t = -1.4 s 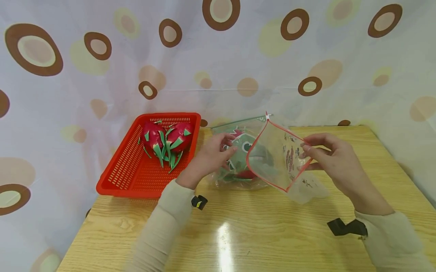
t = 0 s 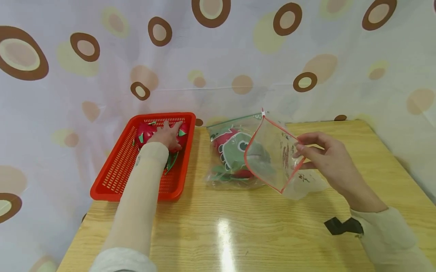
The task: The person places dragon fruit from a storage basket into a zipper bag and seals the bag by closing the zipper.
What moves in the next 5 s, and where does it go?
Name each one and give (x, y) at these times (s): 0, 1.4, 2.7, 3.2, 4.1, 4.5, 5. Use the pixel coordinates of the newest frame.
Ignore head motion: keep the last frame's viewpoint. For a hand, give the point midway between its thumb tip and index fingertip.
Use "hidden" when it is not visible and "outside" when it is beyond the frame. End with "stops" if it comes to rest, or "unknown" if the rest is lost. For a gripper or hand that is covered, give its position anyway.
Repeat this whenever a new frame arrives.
clear plastic bag with red zipper: (281, 157) (281, 157) (282, 155) (279, 155) (285, 160) (290, 164) (285, 153)
red dragon fruit with green leaves: (178, 136) (176, 126) (183, 111) (207, 123) (245, 144) (262, 154) (259, 154)
left hand: (188, 135) (185, 122) (193, 105) (213, 112) (249, 127) (265, 136) (259, 135)
right hand: (298, 144) (298, 145) (299, 145) (297, 144) (290, 144) stops

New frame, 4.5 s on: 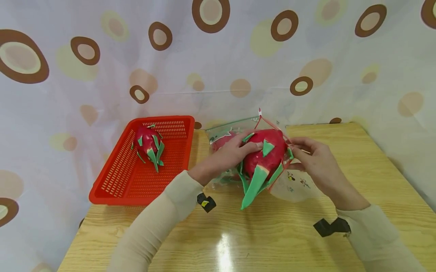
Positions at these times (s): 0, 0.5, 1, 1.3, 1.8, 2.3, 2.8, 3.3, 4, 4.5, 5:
clear plastic bag with red zipper: (290, 165) (285, 154) (294, 147) (294, 143) (285, 155) (287, 157) (294, 155) (294, 163) (294, 161) (295, 163) (297, 165)
red dragon fruit with green leaves: (264, 154) (261, 154) (260, 159) (259, 161) (270, 164) (281, 166) (290, 168) (288, 181) (287, 178) (287, 182) (289, 184)
left hand: (264, 137) (259, 137) (260, 149) (258, 149) (257, 150) (265, 139) (273, 122) (275, 125) (271, 128) (274, 130) (297, 140)
right hand: (290, 143) (288, 146) (281, 151) (281, 153) (292, 148) (316, 140) (340, 125) (339, 129) (329, 134) (332, 132) (328, 134)

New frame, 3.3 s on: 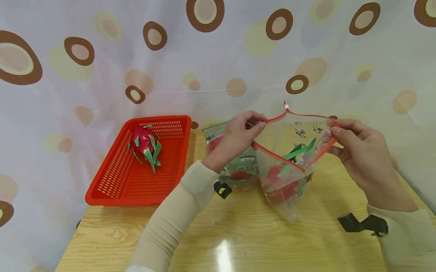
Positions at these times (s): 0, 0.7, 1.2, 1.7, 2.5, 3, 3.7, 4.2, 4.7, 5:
clear plastic bag with red zipper: (290, 161) (289, 159) (291, 161) (293, 164) (297, 164) (298, 165) (294, 169) (293, 172) (293, 172) (291, 164)
red dragon fruit with green leaves: (284, 180) (283, 177) (283, 181) (284, 183) (284, 185) (285, 184) (289, 190) (293, 196) (293, 191) (288, 181)
left hand: (270, 124) (266, 127) (269, 129) (293, 138) (298, 167) (296, 172) (300, 166) (300, 174) (281, 157) (278, 143)
right hand: (333, 127) (323, 132) (326, 130) (323, 132) (326, 134) (323, 136) (321, 138) (319, 139) (330, 134) (334, 130)

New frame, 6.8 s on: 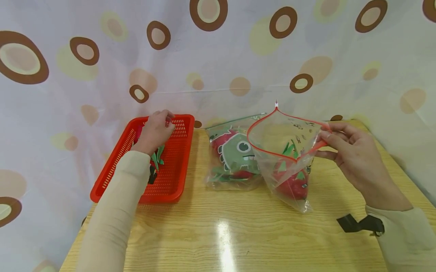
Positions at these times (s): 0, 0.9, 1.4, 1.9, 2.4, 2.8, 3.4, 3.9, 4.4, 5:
red dragon fruit with green leaves: (148, 142) (150, 141) (150, 140) (149, 138) (153, 139) (156, 141) (160, 146) (162, 145) (163, 141) (163, 132)
left hand: (181, 123) (163, 135) (164, 140) (163, 139) (163, 139) (164, 140) (167, 143) (170, 147) (171, 141) (170, 129)

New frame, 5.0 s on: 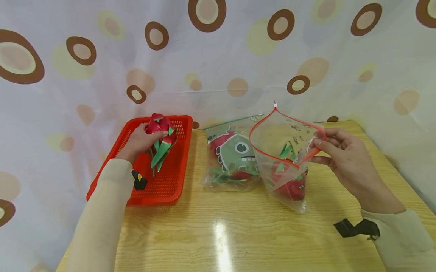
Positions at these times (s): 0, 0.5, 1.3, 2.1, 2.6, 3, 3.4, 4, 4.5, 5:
clear plastic bag with red zipper: (285, 159) (285, 160) (285, 159) (288, 165) stops
red dragon fruit with green leaves: (161, 132) (168, 122) (205, 118) (263, 121) (271, 149) (271, 159) (276, 159) (272, 164) (281, 151) (283, 153)
left hand: (167, 130) (171, 118) (205, 114) (260, 111) (276, 130) (284, 135) (283, 131) (296, 151) (289, 141) (285, 143)
right hand: (316, 139) (315, 138) (314, 138) (315, 138) (314, 140) (309, 142) (306, 142) (309, 142) (311, 142) (313, 139)

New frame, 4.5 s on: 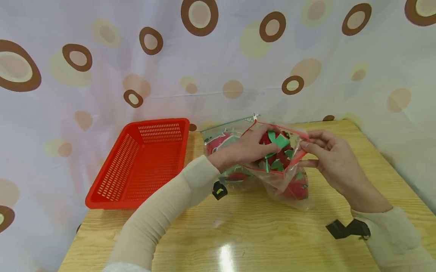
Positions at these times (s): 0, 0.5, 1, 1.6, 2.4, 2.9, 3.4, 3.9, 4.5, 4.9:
clear plastic bag with red zipper: (283, 166) (284, 167) (283, 165) (285, 167) (284, 166) (292, 158) (299, 152) (311, 152) (306, 152) (306, 154)
red dragon fruit with green leaves: (293, 186) (293, 186) (293, 186) (293, 186) (287, 190) (295, 185) (299, 177) (312, 172) (308, 175) (307, 173)
red dragon fruit with green leaves: (275, 151) (276, 152) (274, 152) (274, 154) (273, 155) (271, 154) (276, 154) (290, 153) (287, 156) (287, 156)
left hand: (283, 141) (279, 143) (259, 127) (266, 132) (264, 128) (262, 124) (262, 124) (267, 129) (265, 138) (268, 137)
right hand: (303, 141) (305, 138) (305, 139) (305, 155) (305, 180) (333, 165) (358, 136) (380, 119) (366, 117) (367, 118)

